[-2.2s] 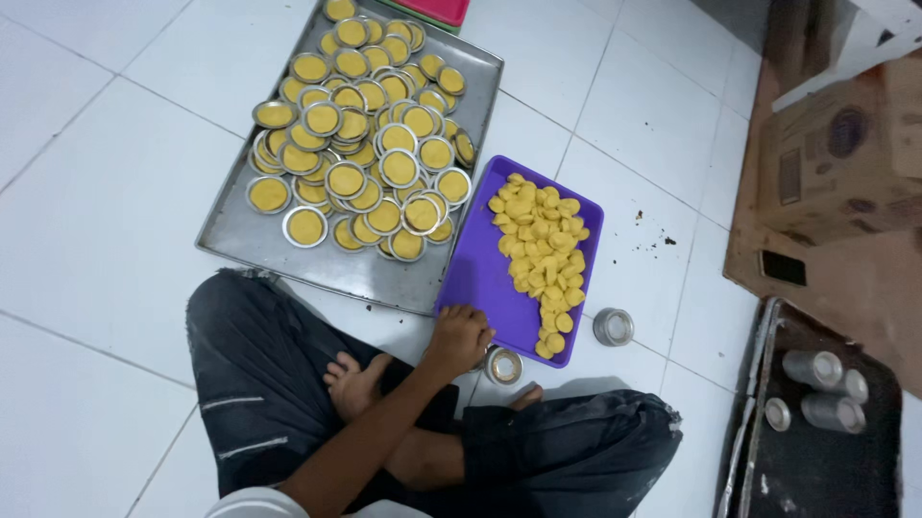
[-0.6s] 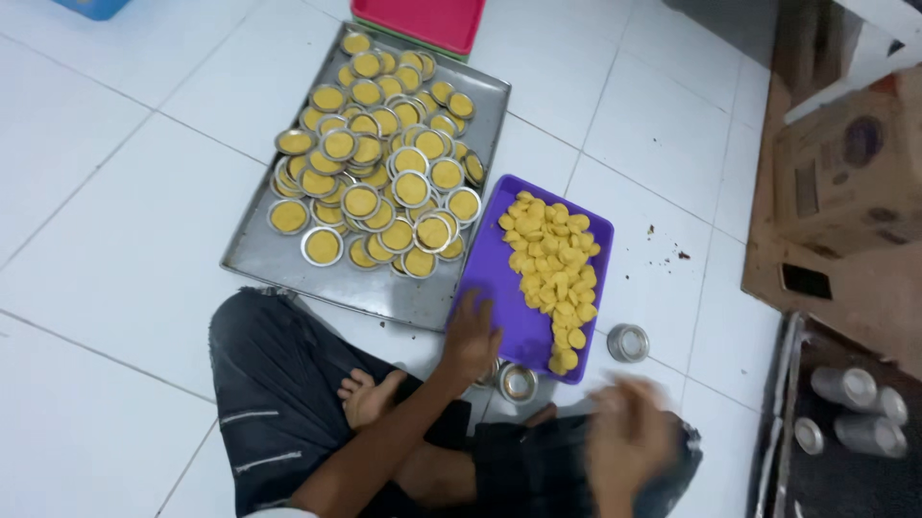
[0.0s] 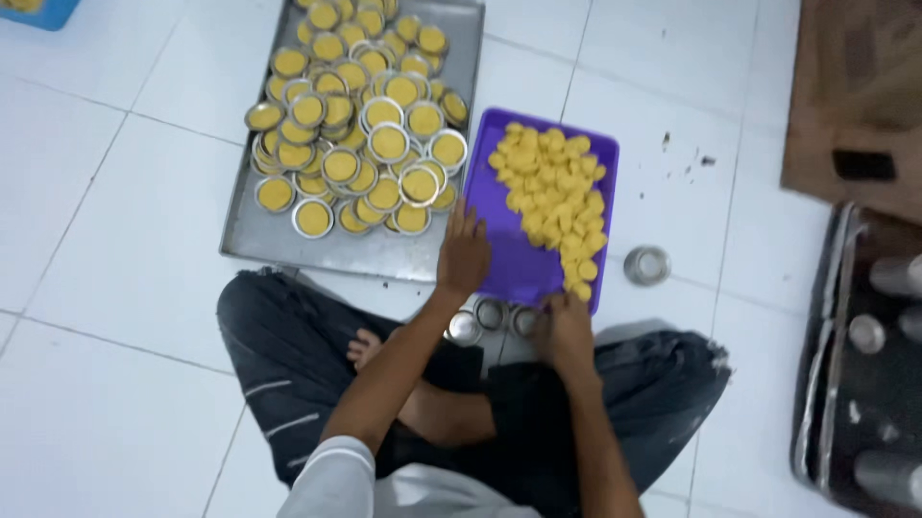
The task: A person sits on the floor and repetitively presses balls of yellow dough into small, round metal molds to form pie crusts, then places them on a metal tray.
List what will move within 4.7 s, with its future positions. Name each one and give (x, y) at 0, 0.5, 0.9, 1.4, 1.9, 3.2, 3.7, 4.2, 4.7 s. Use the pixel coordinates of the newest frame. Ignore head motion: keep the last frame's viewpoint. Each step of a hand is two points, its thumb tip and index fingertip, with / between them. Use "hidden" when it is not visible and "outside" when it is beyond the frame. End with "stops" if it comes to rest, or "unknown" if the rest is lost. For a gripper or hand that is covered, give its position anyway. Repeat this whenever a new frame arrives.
small round metal mold: hidden hidden hidden hidden (528, 300) (399, 231) (278, 194) stops
small round metal mold: hidden hidden hidden hidden hidden (528, 328) (528, 328) (536, 306) (538, 302)
yellow dough piece: hidden hidden hidden (487, 242) (496, 278) (399, 231) (278, 194) stops
yellow dough piece: hidden hidden hidden hidden hidden hidden hidden (486, 225) (530, 307)
left hand: (491, 245)/(483, 221) (499, 247)/(502, 231) (499, 168)/(491, 150) (509, 245)/(503, 229) (494, 274)/(504, 275) (438, 254)/(455, 254) (520, 169)/(525, 140) (517, 215)/(504, 217) (566, 300)/(551, 303)
right hand: (542, 320)/(547, 305) (540, 329)/(545, 318) (557, 312)/(558, 312) (550, 317)/(558, 309) (561, 294)/(556, 279) (532, 309)/(537, 296) (543, 318)/(544, 308) (549, 303)/(542, 291) (568, 290)/(552, 284)

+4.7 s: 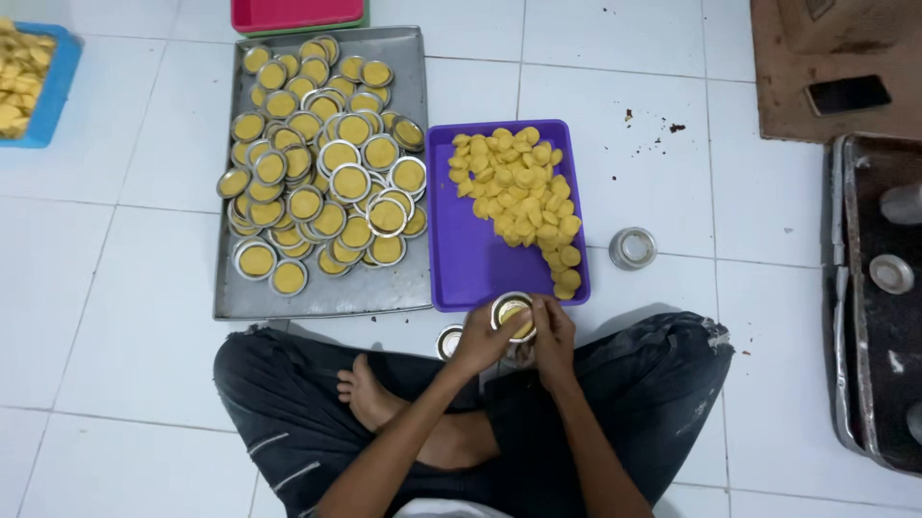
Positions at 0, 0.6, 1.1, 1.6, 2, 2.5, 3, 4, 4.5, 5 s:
small round metal mold: (514, 317) (502, 337) (314, 216) (277, 204) stops
small round metal mold: hidden hidden (514, 344) (510, 346) (501, 334) (518, 310) (515, 312) (325, 220) stops
small round metal mold: hidden hidden hidden hidden hidden hidden hidden (509, 348) (499, 329) (517, 306)
yellow dough piece: (516, 319) (501, 340) (314, 216) (277, 204) stops
yellow dough piece: hidden hidden hidden hidden (457, 169) (522, 314) (515, 312) (325, 220) stops
left hand: (535, 311)/(524, 316) (492, 327)/(505, 340) (453, 304)/(465, 297) (483, 179)/(485, 167) (455, 171)/(449, 161) (524, 306)/(516, 298) (513, 302)/(512, 302) (536, 195)/(512, 156) (527, 204)/(527, 187) (522, 310)/(519, 308)
right hand: (541, 299)/(526, 295) (503, 327)/(499, 323) (530, 334)/(535, 317) (516, 330)/(518, 314) (512, 321)/(504, 308) (545, 295)/(537, 294) (533, 299)/(526, 289) (517, 343)/(522, 326) (508, 326)/(501, 308) (538, 295)/(531, 290)

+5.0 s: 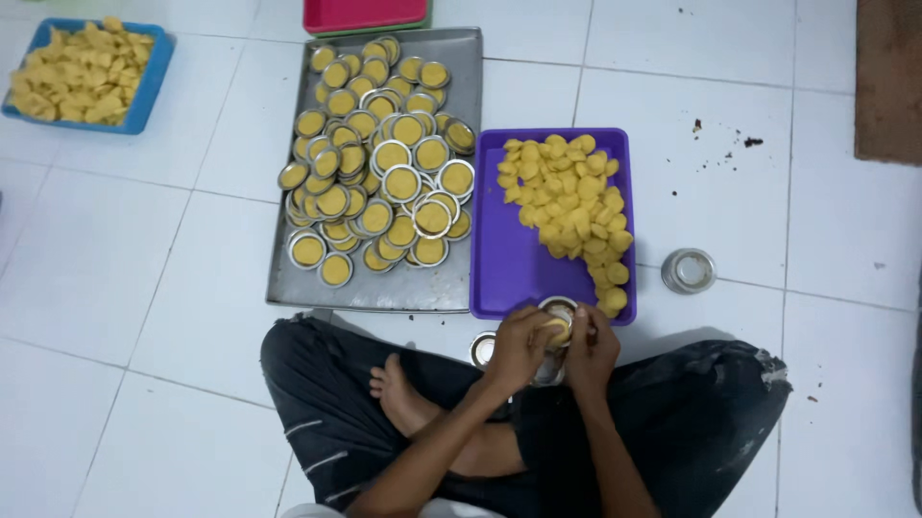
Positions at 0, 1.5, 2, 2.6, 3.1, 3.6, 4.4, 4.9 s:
small round metal mold: (559, 321) (335, 202) stops
small round metal mold: hidden (541, 366) (567, 313) (576, 317) (568, 320) (420, 192) (390, 156) (390, 156)
small round metal mold: hidden hidden (545, 368) (545, 368) (545, 368) (545, 368) (553, 324) (565, 325)
yellow dough piece: (556, 331) (335, 202) stops
yellow dough piece: hidden hidden (517, 251) (581, 319) (567, 319) (419, 191) (390, 156) (390, 156)
yellow dough piece: hidden hidden hidden (511, 261) (511, 261) (511, 261) (519, 286) (564, 323)
left hand: (563, 326)/(560, 324) (523, 185)/(500, 191) (531, 251)/(522, 238) (594, 311)/(567, 297) (561, 297)/(569, 318) (506, 269)/(507, 269) (531, 292)/(516, 272) (572, 307)/(570, 312)
right hand: (582, 312)/(575, 306) (558, 337)/(556, 339) (590, 308)/(584, 300) (612, 306)/(597, 306) (576, 312)/(580, 304) (558, 330)/(564, 338) (569, 319)/(564, 306) (583, 310)/(571, 302)

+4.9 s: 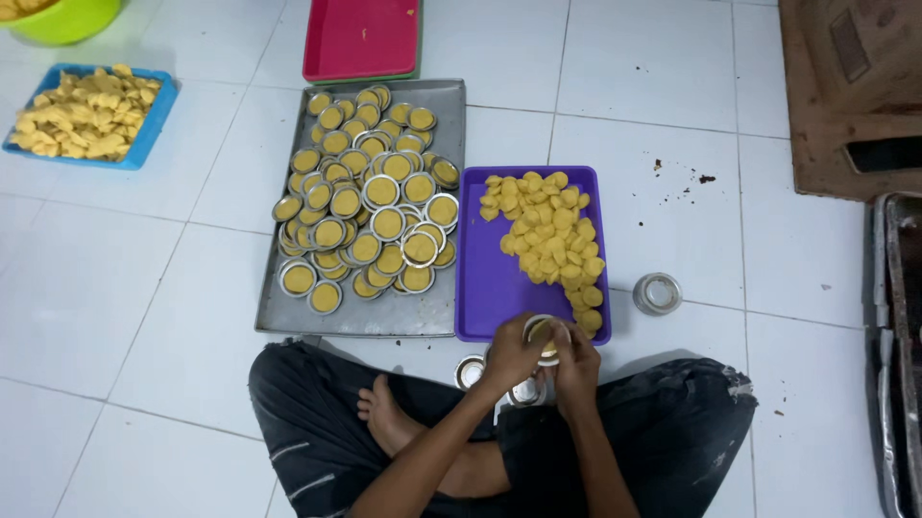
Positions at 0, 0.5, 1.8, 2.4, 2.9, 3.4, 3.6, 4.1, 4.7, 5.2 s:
small round metal mold: (545, 340) (538, 341) (341, 202) stops
small round metal mold: (526, 388) (526, 388) (526, 388) (526, 369) (543, 335) (542, 331) (534, 356) (364, 282) (354, 313) (354, 313)
small round metal mold: hidden hidden hidden hidden hidden (518, 386) (518, 386) (518, 386) (516, 372) (540, 326)
yellow dough piece: (543, 338) (538, 341) (341, 202) stops
yellow dough piece: hidden hidden hidden (514, 242) (545, 337) (543, 331) (534, 359) (443, 335) (354, 313) (354, 313)
left hand: (551, 324)/(549, 328) (533, 323)/(544, 331) (491, 214)/(483, 223) (519, 246)/(517, 247) (553, 330)/(538, 319) (536, 320)/(550, 326) (528, 337)/(537, 346) (378, 261)/(367, 246) (504, 213)/(491, 204) (500, 259)/(505, 282)
right hand: (561, 327)/(550, 321) (541, 336)/(544, 319) (530, 370)/(523, 356) (525, 370)/(520, 363) (566, 325)/(555, 322) (540, 331)/(547, 309) (539, 335)/(543, 333) (540, 382)/(526, 367) (523, 369)/(522, 365) (552, 326)/(550, 321)

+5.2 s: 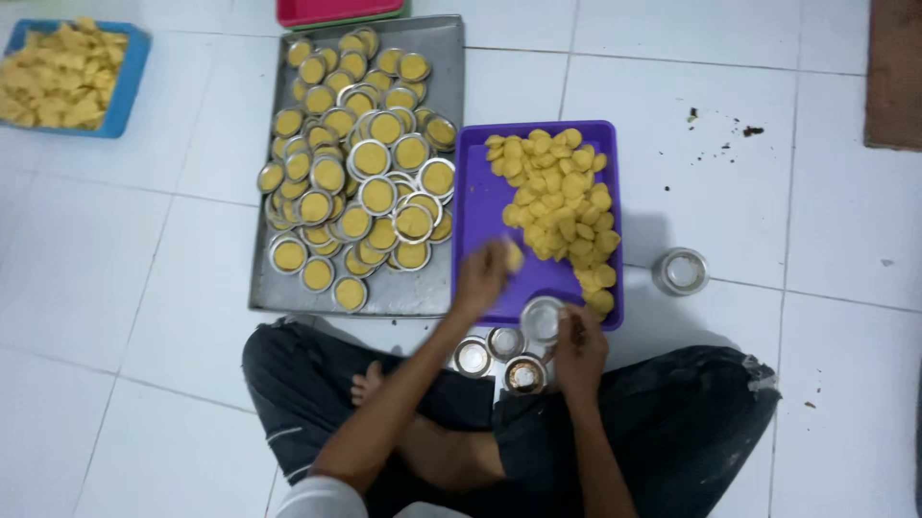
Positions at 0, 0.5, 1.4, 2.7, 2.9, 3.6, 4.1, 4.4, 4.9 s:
small round metal mold: (543, 319) (533, 344) (467, 285) (435, 225) stops
small round metal mold: (524, 376) (524, 376) (524, 376) (521, 371) (520, 363) (537, 333) (532, 333) (527, 330) (313, 193)
yellow dough piece: (511, 256) (539, 342) (469, 282) (435, 225) stops
yellow dough piece: hidden hidden hidden (519, 206) (516, 211) (538, 337) (535, 328) (529, 326) (316, 191)
left hand: (501, 241)/(508, 265) (542, 325)/(535, 319) (440, 280)/(465, 300) (537, 203)/(515, 197) (523, 212)/(508, 203) (531, 341)/(523, 331) (533, 338)/(534, 357) (500, 322)/(524, 342) (460, 347)/(466, 343)
right hand: (559, 315)/(558, 308) (553, 319)/(545, 324) (520, 335)/(516, 328) (532, 362)/(526, 358) (528, 354)/(523, 348) (557, 321)/(549, 325) (538, 329)/(534, 320) (520, 340)/(521, 319) (529, 363)/(522, 348)

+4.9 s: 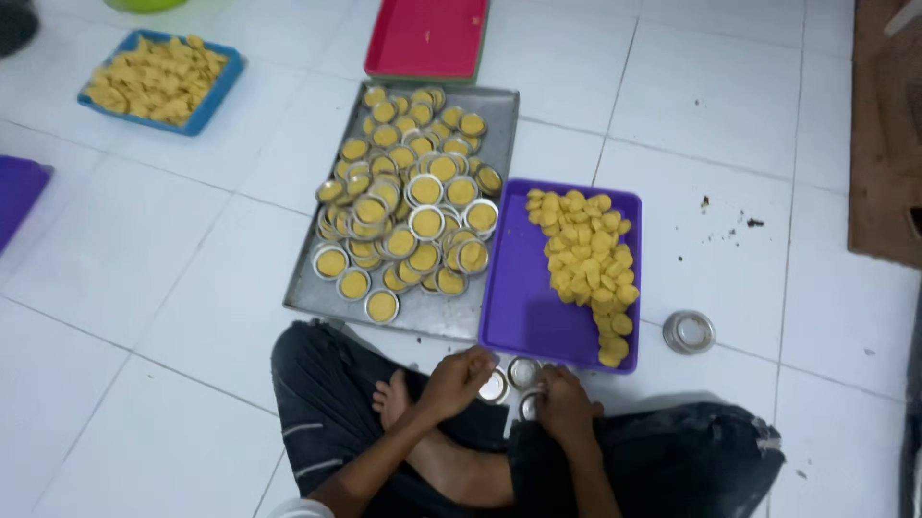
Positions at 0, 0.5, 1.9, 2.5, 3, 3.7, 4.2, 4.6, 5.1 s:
small round metal mold: (534, 407) (534, 407) (528, 398) (526, 398) (522, 402) (557, 360) (556, 367) (548, 363) (544, 377)
yellow dough piece: hidden hidden (540, 210) (552, 223) (543, 245) (551, 365) (555, 368) (548, 366) (543, 380)
left hand: (492, 365)/(494, 364) (529, 332)/(530, 333) (553, 205)/(521, 220) (552, 212)/(552, 219) (551, 249)/(552, 239) (556, 361)/(556, 357) (565, 360)/(564, 370) (539, 348)/(549, 367) (540, 361)/(547, 372)
right hand: (545, 397)/(540, 382) (547, 403)/(538, 386) (529, 400)/(532, 388) (528, 398)/(532, 389) (531, 397)/(530, 390) (579, 355)/(570, 360) (569, 358)/(565, 360) (548, 364)/(549, 350) (552, 360)/(546, 363)

